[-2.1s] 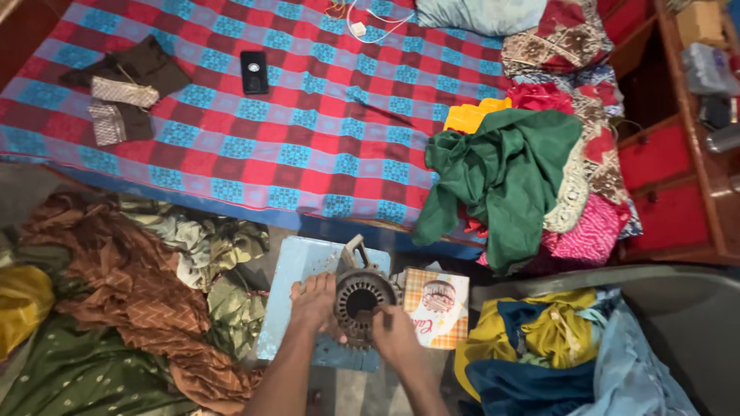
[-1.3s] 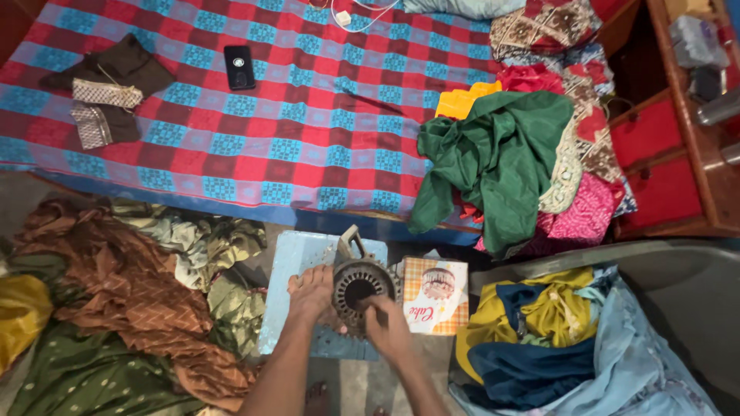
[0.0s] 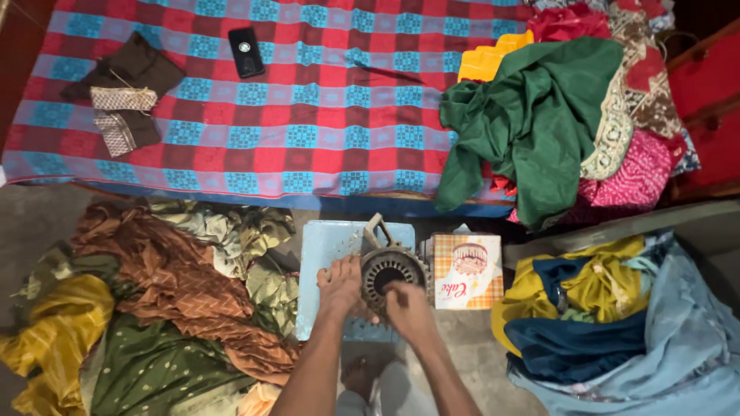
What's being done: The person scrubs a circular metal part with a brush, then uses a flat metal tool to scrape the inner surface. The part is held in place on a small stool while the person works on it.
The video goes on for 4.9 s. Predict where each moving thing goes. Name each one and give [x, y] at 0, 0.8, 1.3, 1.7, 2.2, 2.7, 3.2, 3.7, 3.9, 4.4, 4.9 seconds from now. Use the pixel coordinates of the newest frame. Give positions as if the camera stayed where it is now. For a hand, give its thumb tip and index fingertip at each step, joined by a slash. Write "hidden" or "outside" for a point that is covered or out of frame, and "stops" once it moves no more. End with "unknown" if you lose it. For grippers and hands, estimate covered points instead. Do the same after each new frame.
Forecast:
round finned metal motor housing: [391, 280] [391, 273] [378, 282] [370, 274] [346, 258] [344, 220] [367, 215] [384, 237] [388, 243] [380, 248] [384, 238]
flat metal scraping blade: [397, 295] [399, 289] [390, 297] [373, 299] [331, 274] [322, 225] [359, 234] [377, 246] [379, 251] [376, 258] [373, 251]
left hand: [377, 326]/[356, 249] [377, 320]/[356, 242] [341, 320]/[345, 263] [323, 320]/[334, 260] [273, 292]/[308, 250] [289, 218]/[300, 213] [360, 211]/[393, 198] [386, 227]/[409, 216] [392, 233]/[408, 221] [379, 237]/[397, 223] unknown
right hand: [392, 296]/[386, 293] [398, 288]/[393, 285] [386, 298]/[380, 295] [374, 293]/[369, 290] [330, 264]/[332, 264] [327, 217]/[329, 216] [362, 227]/[364, 227] [379, 241]/[382, 241] [382, 245]/[384, 246] [377, 251]/[384, 255] [373, 246]/[379, 250]

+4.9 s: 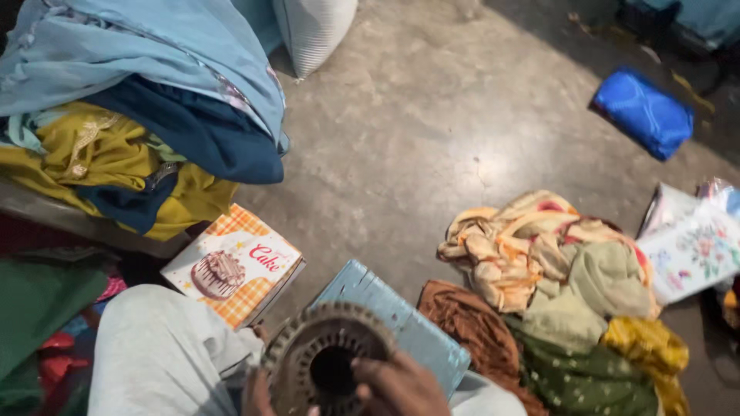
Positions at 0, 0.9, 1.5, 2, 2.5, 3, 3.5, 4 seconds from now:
round finned metal motor housing: [334, 387] [293, 413] [286, 403] [289, 398] [290, 392] [290, 397] stops
flat metal scraping blade: [372, 376] outside [296, 410] [330, 407] outside outside outside outside
right hand: [365, 387]/[362, 369] outside/[310, 414] [288, 394]/[288, 396] [312, 404]/[315, 403] [310, 404]/[307, 409] outside outside outside

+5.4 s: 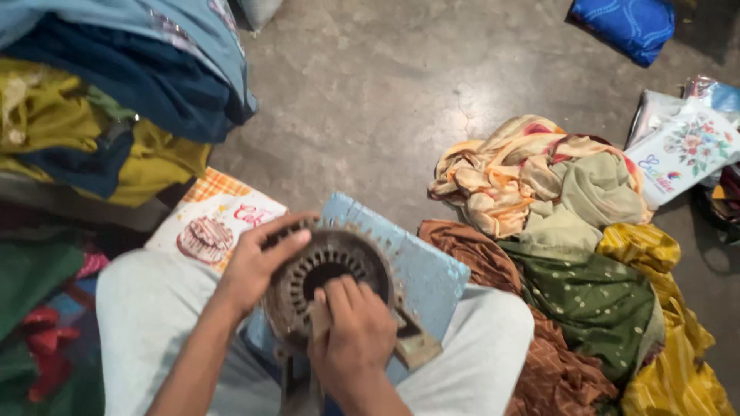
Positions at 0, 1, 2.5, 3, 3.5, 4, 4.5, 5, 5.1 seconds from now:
round finned metal motor housing: [328, 284] [333, 267] [321, 268] [317, 271] stops
flat metal scraping blade: [320, 314] [327, 284] [320, 291] [330, 297] [349, 316] [316, 309] [309, 300] [363, 298] [354, 301]
left hand: [305, 238]/[317, 223] [310, 223]/[317, 208] [300, 223]/[306, 209] [296, 224]/[302, 210] stops
right hand: [317, 295]/[325, 301] [326, 277]/[330, 280] [315, 282]/[321, 287] [318, 290]/[324, 296] [322, 295]/[326, 301] [308, 297]/[314, 302] [308, 286]/[314, 291] [324, 266]/[319, 291] [326, 268]/[322, 297]

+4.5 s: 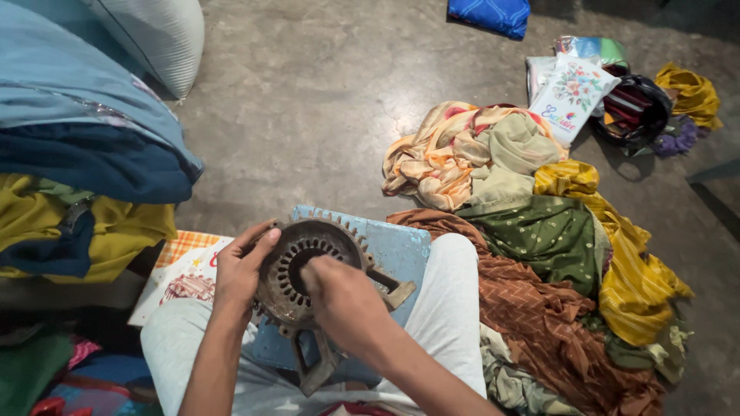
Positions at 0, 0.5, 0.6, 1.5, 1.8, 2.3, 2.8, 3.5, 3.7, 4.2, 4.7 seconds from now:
flat metal scraping blade: [314, 281] [358, 264] [352, 270] [344, 268] [341, 260] [357, 292] [315, 280] [309, 265] [345, 254] [336, 276] [356, 273]
left hand: [276, 234]/[276, 224] [277, 232]/[277, 223] [277, 233]/[278, 224] [276, 234]/[278, 226] [276, 234]/[278, 226] [276, 234]/[278, 228] [269, 256]/[267, 237] [291, 350]/[242, 255] [293, 346]/[241, 258] stops
right hand: [310, 268]/[316, 273] [317, 248]/[320, 274] [320, 250]/[324, 279] [314, 242]/[326, 285] [314, 237]/[319, 280] [338, 297]/[324, 299] [307, 279]/[314, 270] [298, 248]/[310, 271] [311, 246]/[317, 273] [317, 262]/[323, 278] [326, 253]/[331, 279]

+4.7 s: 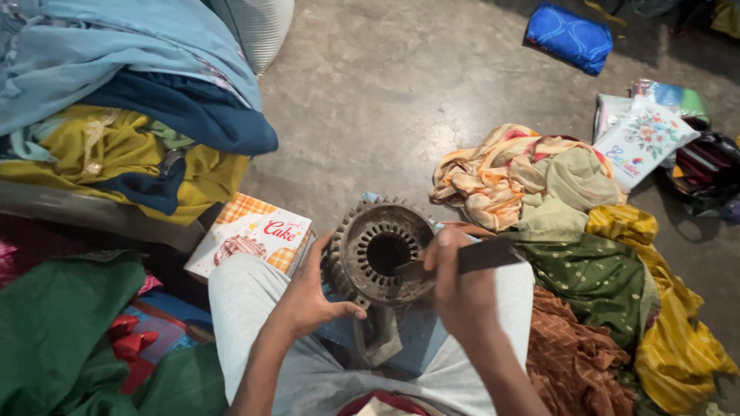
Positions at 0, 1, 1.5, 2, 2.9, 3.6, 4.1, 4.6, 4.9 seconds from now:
flat metal scraping blade: [458, 260] [437, 269] [401, 256] [450, 247] [439, 254] [424, 264] [426, 252] [390, 256] [392, 255]
right hand: [433, 234]/[427, 261] [418, 245]/[412, 265] [399, 242]/[398, 254] [422, 232]/[419, 257] [420, 233]/[415, 259] [414, 234]/[404, 259] [398, 231]/[390, 248] [371, 240]/[387, 264] [372, 239]/[383, 264]

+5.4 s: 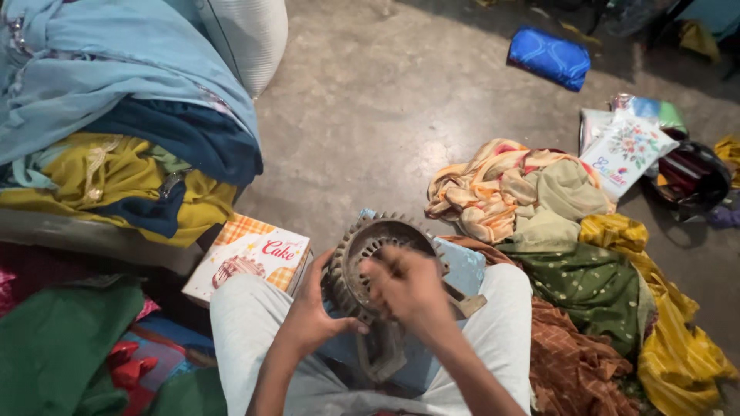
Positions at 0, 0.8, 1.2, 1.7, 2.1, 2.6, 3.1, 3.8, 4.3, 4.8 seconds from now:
flat metal scraping blade: [395, 266] [425, 256] [405, 266] [437, 246] [409, 264] [441, 261] [422, 258] [417, 241] [379, 274] [422, 254]
right hand: [385, 255]/[388, 271] [401, 243]/[393, 265] [397, 238]/[397, 277] [414, 233]/[409, 266] [396, 239]/[395, 271] [399, 236]/[402, 274] [401, 231]/[405, 273] [427, 240]/[410, 249] [376, 261]/[371, 275] [419, 257]/[407, 258]

